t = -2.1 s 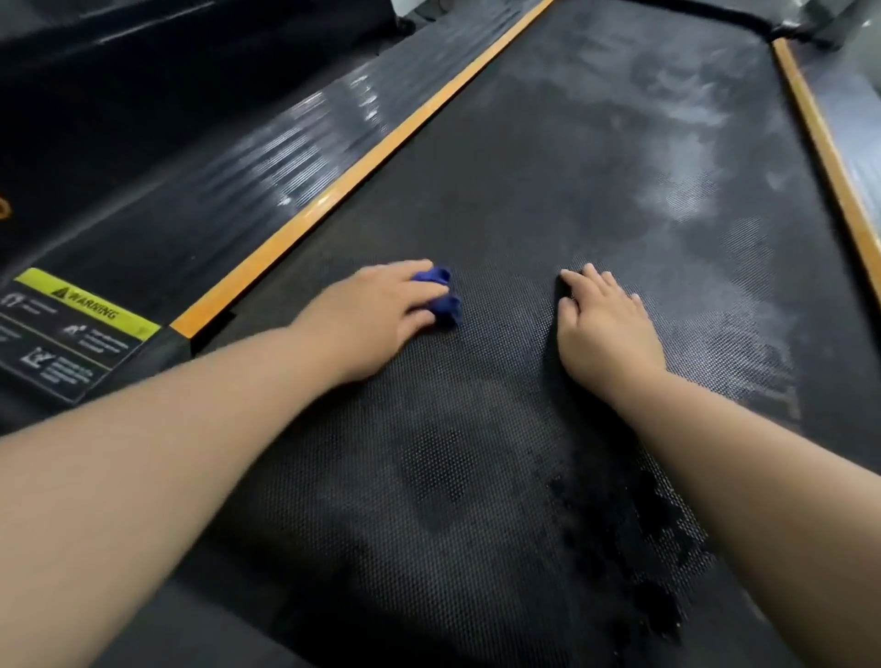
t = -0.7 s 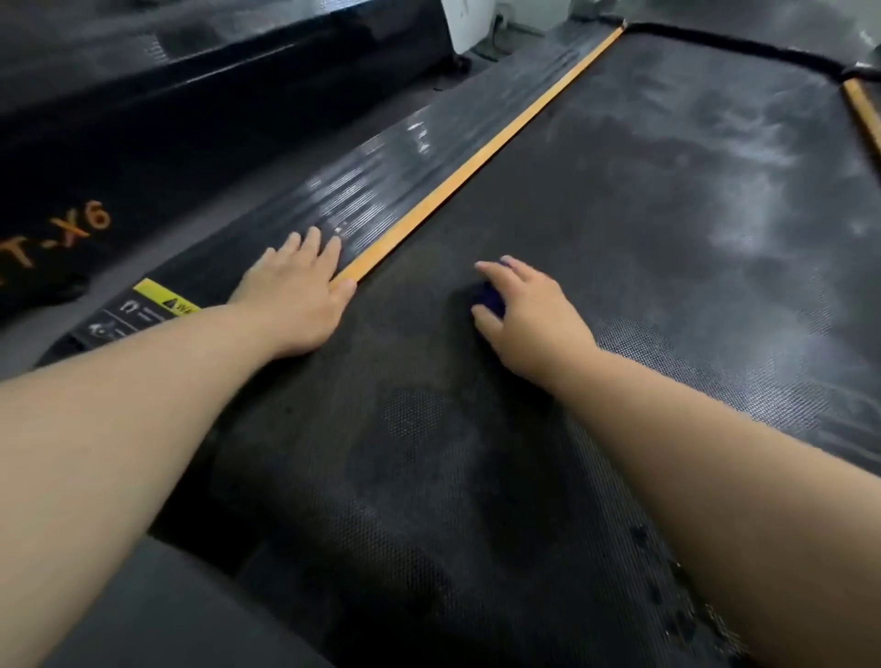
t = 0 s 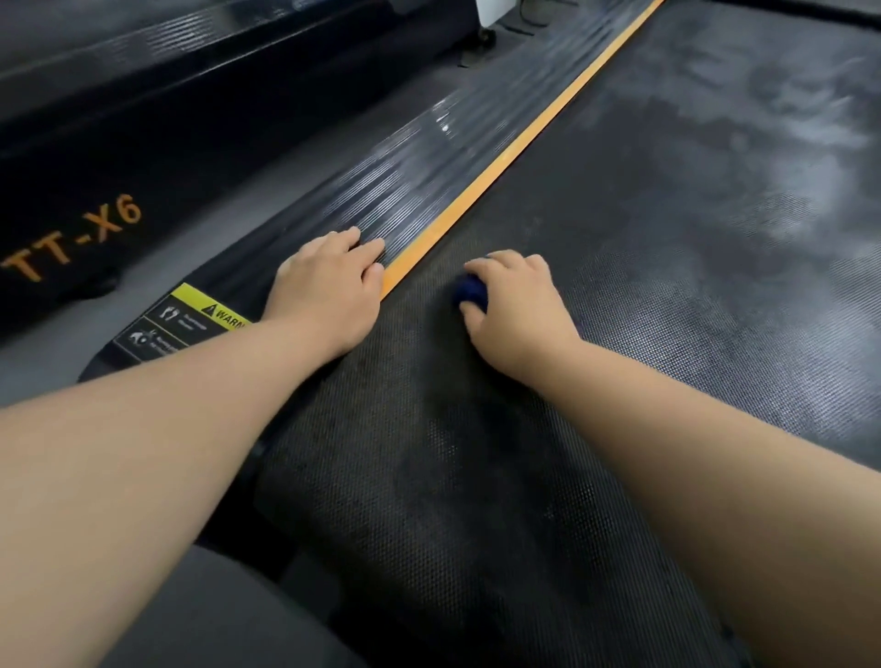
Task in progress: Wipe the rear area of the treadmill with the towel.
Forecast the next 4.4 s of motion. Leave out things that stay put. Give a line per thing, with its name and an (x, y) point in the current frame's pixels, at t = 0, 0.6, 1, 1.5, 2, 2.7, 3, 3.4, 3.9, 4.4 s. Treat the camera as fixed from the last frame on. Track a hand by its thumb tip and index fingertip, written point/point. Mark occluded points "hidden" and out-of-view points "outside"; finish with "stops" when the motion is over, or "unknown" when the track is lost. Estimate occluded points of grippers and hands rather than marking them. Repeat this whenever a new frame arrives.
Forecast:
blue towel: (472, 292) (437, 301) (434, 277) (445, 255) (452, 250) (461, 233) (436, 266) (448, 247) (434, 273) (436, 260)
left hand: (375, 254)/(377, 227) (372, 257)/(382, 231) (372, 258)/(388, 236) (371, 255)/(387, 227) (359, 260)/(381, 228) (358, 260)/(383, 232) (359, 260)/(384, 231) (359, 256)/(384, 228) (338, 286)/(364, 254) (333, 286)/(362, 258)
right hand: (460, 293)/(464, 258) (427, 298)/(419, 264) (430, 278)/(427, 246) (441, 281)/(445, 218) (434, 255)/(448, 239) (462, 242)/(464, 202) (429, 284)/(434, 247) (442, 259)/(443, 226) (421, 288)/(430, 256) (437, 270)/(431, 240)

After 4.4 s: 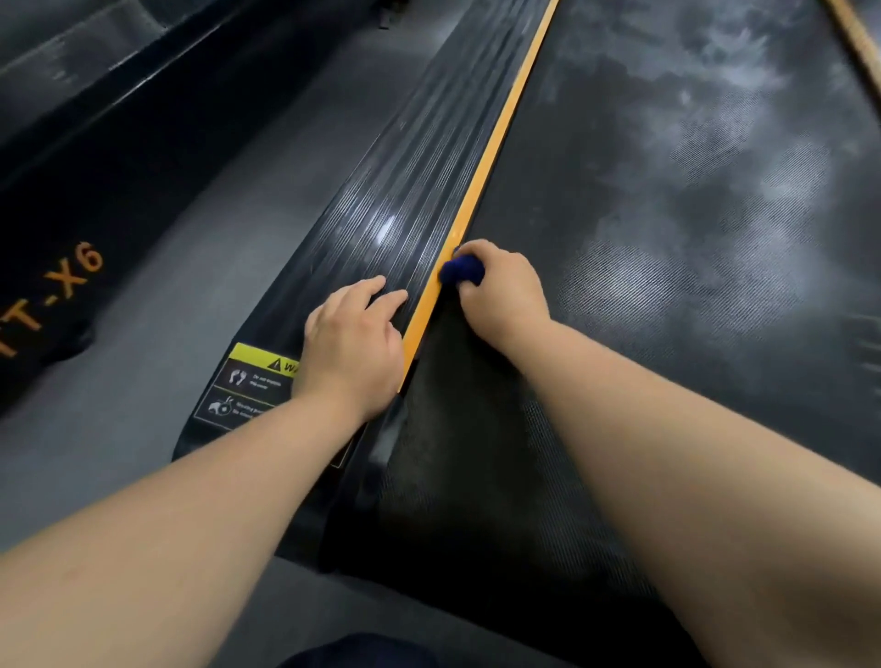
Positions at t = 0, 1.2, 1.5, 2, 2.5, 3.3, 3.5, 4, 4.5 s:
blue towel: (463, 271) (455, 410) (496, 351) (528, 389) (547, 407) (717, 418) (598, 477) (682, 489) (682, 453)
left hand: (383, 319)/(398, 285) (394, 351)/(409, 310) (396, 355)/(408, 323) (392, 356)/(402, 333) (427, 358)/(442, 334) (530, 532)/(530, 370) (530, 529)/(530, 367) (621, 557)/(599, 391) (645, 562)/(598, 385)
right hand: (466, 281)/(453, 252) (470, 439)/(445, 412) (509, 370)/(488, 347) (534, 409)/(518, 381) (556, 434)/(539, 405) (733, 448)/(712, 415) (614, 518)/(587, 479) (701, 516)/(663, 476) (707, 483)/(670, 450)

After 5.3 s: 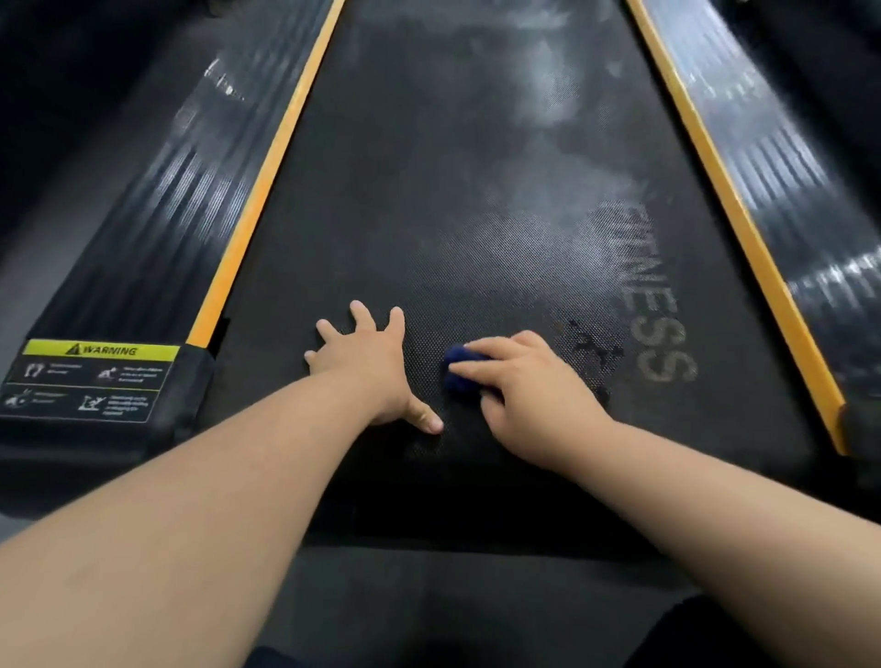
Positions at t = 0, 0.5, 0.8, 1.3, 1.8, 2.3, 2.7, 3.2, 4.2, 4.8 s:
blue towel: (464, 369) (477, 404) (552, 354) (562, 368) (609, 405) (639, 391) (648, 386) (653, 358) (677, 352) (703, 373)
left hand: (442, 428)/(396, 301) (446, 428)/(400, 306) (493, 435)/(459, 306) (493, 445)/(470, 313) (567, 438)/(534, 317) (584, 435)/(534, 314) (586, 436)/(538, 312) (616, 437)/(587, 306) (615, 438)/(592, 304) (633, 411)/(601, 297)
right hand: (484, 389)/(449, 370) (499, 422)/(460, 401) (570, 374)/(537, 350) (579, 386)/(546, 366) (633, 430)/(597, 399) (655, 421)/(627, 392) (665, 408)/(632, 380) (667, 377)/(638, 348) (690, 370)/(665, 342) (713, 396)/(694, 363)

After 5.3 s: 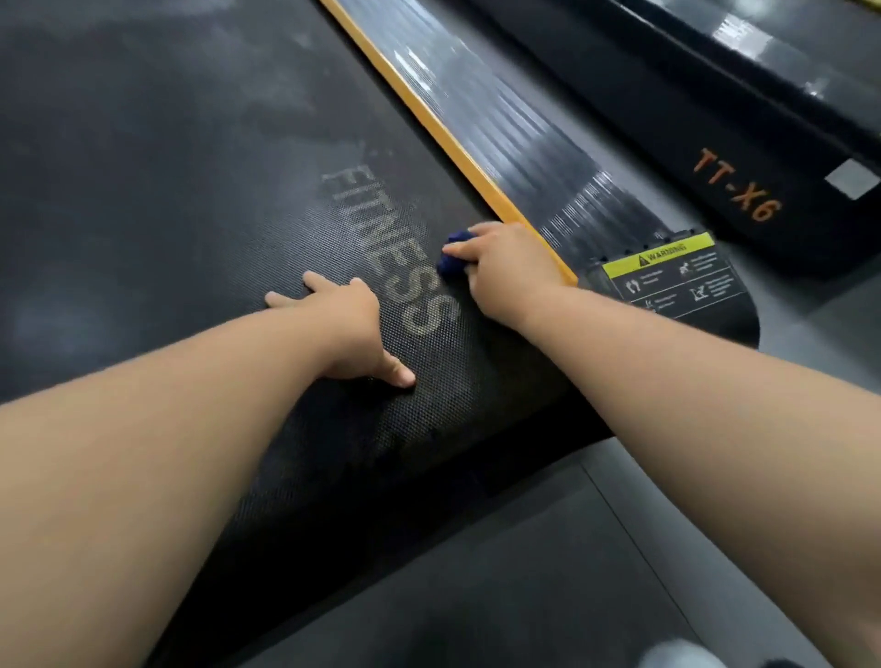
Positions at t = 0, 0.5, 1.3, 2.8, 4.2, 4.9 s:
blue towel: (456, 255) (512, 261) (539, 283) (566, 352) (392, 424) (496, 360)
left hand: (415, 373)/(351, 270) (540, 276)/(499, 218) (541, 302)/(536, 263) (564, 366)/(558, 346) (416, 482)/(390, 350) (319, 528)/(286, 367)
right hand: (464, 264)/(441, 249) (603, 263)/(584, 249) (605, 265)/(588, 249) (629, 268)/(606, 243) (550, 283)/(545, 272) (484, 359)/(491, 335)

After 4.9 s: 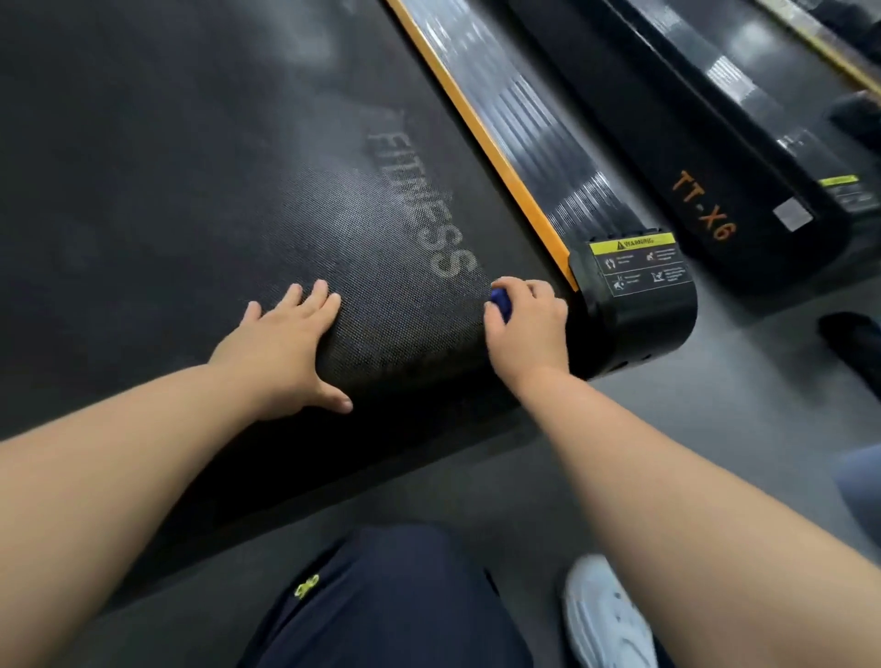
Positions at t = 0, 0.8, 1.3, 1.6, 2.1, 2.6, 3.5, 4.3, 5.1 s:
blue towel: (500, 303) (421, 333) (389, 334) (337, 361) (246, 377) (216, 356) (108, 421) (139, 394) outside
left hand: (357, 404)/(339, 283) (332, 404)/(308, 298) (253, 429)/(187, 335) (250, 428)/(185, 335) (187, 452)/(122, 369) (37, 518)/outside outside outside outside
right hand: (492, 300)/(498, 284) (435, 345)/(416, 309) (389, 339)/(373, 313) (348, 361)/(322, 332) (252, 370)/(256, 368) (228, 360)/(189, 341) (114, 414)/(52, 408) (158, 378)/(112, 389) outside

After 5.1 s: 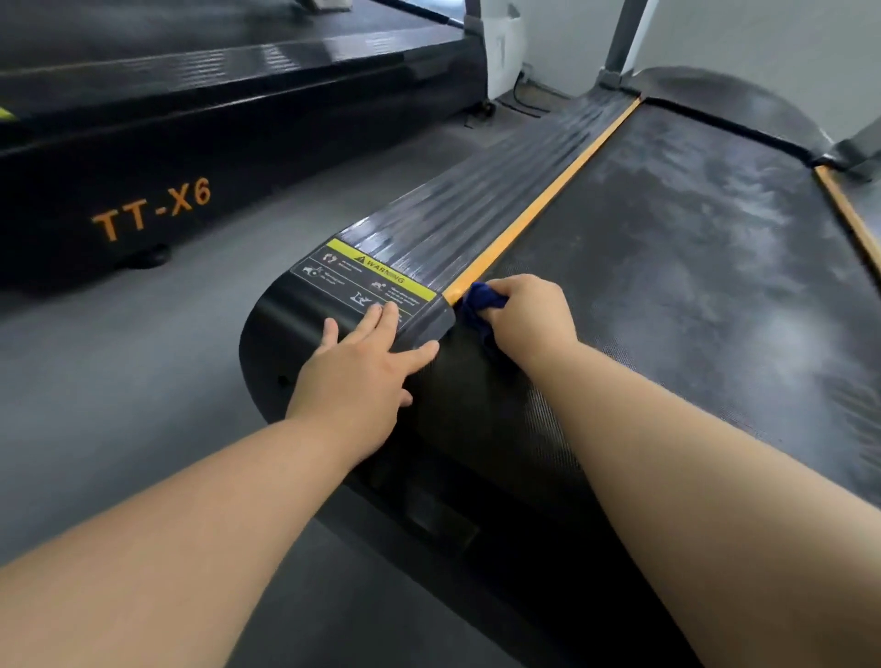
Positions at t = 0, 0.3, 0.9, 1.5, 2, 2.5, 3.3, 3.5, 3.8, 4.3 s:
blue towel: (482, 304) (504, 367) (480, 302) (461, 407) (489, 389) (501, 307) (480, 299) (473, 297) (452, 355) (532, 413)
left hand: (411, 381)/(437, 325) (408, 379)/(435, 324) (408, 378)/(438, 321) (406, 381)/(436, 323) (406, 380)/(434, 321) (408, 380)/(435, 324) (409, 382)/(416, 327) (409, 379)/(417, 326) (394, 385)/(417, 320) (389, 387)/(416, 313)
right hand: (499, 310)/(474, 309) (506, 374)/(495, 353) (467, 303)/(481, 275) (451, 430)/(441, 393) (484, 399)/(479, 361) (497, 314)/(499, 292) (483, 312)/(475, 285) (481, 313)/(464, 289) (456, 371)/(443, 332) (538, 429)/(520, 394)

